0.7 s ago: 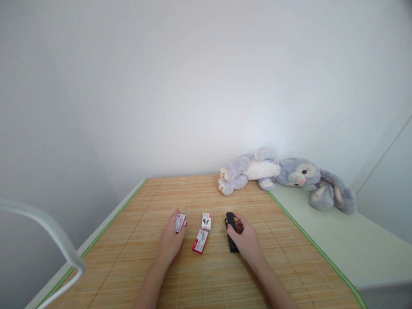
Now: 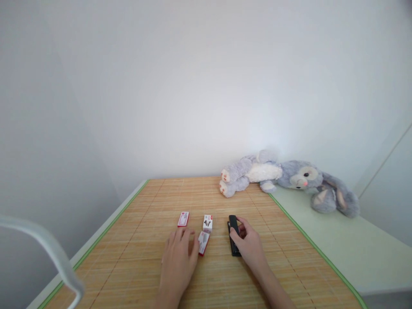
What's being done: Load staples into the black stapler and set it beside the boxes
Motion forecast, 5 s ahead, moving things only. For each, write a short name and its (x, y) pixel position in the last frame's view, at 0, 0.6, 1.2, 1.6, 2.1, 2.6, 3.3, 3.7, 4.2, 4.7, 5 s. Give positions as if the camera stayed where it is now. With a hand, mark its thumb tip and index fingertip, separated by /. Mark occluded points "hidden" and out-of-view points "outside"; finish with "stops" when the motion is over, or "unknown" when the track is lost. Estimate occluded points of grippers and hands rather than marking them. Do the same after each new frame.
black stapler: (234, 235) (228, 235) (209, 238) (219, 236) stops
red and white staple box with gray picture: (203, 243) (218, 264) (221, 266) (221, 266) (219, 263) (211, 261) (212, 262) (209, 262) (204, 264) (199, 265) (199, 266)
left hand: (194, 238)/(196, 233) (220, 271)/(216, 253) (207, 266)/(202, 244) (208, 267)/(202, 243) (209, 277)/(213, 264) (203, 272)/(206, 257) (202, 274)/(204, 259) (202, 279)/(200, 252) (203, 278)/(202, 253) (202, 275)/(201, 265) (202, 278)/(200, 266)
right hand: (233, 228)/(235, 218) (225, 230)/(222, 224) (216, 220)/(217, 214) (245, 225)/(243, 226) (228, 257)/(232, 270) (226, 256)/(233, 269) (222, 262)/(226, 270) (213, 242)/(211, 237) (200, 237)/(198, 237) (208, 267)/(204, 271) (209, 266)/(203, 267)

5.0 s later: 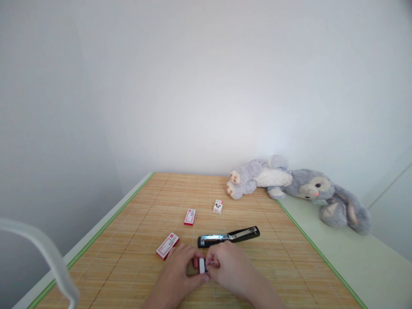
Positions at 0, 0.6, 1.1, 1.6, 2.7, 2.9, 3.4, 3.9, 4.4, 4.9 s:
black stapler: (229, 238) (229, 238) (229, 239) (215, 236) (226, 235) (227, 235) (231, 233) (235, 229) (211, 242) (179, 242)
red and white staple box: (190, 217) (190, 217) (190, 217) (190, 217) (190, 217) (190, 217) (204, 209) (207, 209) (180, 225) (163, 225)
red and white staple box with gray picture: (203, 266) (214, 265) (215, 265) (215, 267) (180, 249) (189, 243) (212, 227) (213, 225) (187, 246) (170, 243)
small white box with black picture: (218, 207) (218, 207) (218, 207) (218, 207) (218, 207) (218, 207) (218, 207) (216, 211) (189, 227) (172, 226)
left hand: (206, 279)/(205, 267) (214, 276)/(213, 253) (220, 272)/(215, 245) (219, 278)/(215, 246) (181, 247)/(176, 229) (190, 241)/(188, 217) (215, 225)/(214, 206) (214, 226)/(215, 213) (187, 248)/(189, 231) (164, 247)/(171, 230)
right hand: (215, 268)/(209, 268) (222, 276)/(218, 264) (254, 238)/(251, 234) (214, 237)/(212, 229) (224, 237)/(223, 232) (225, 236)/(223, 231) (229, 233)/(228, 227) (235, 229)/(237, 225) (213, 264)/(210, 250) (179, 269)/(178, 247)

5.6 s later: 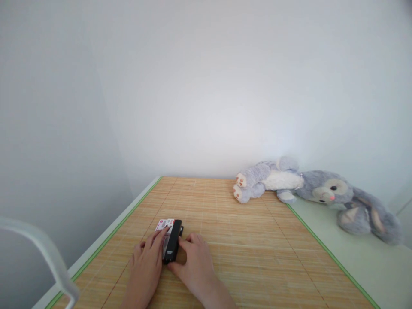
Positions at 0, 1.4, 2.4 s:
left hand: (160, 245)/(167, 230) (219, 241)/(216, 222) (220, 244)/(216, 224)
right hand: (170, 267)/(176, 246) (237, 245)/(240, 225) (232, 250)/(236, 227)

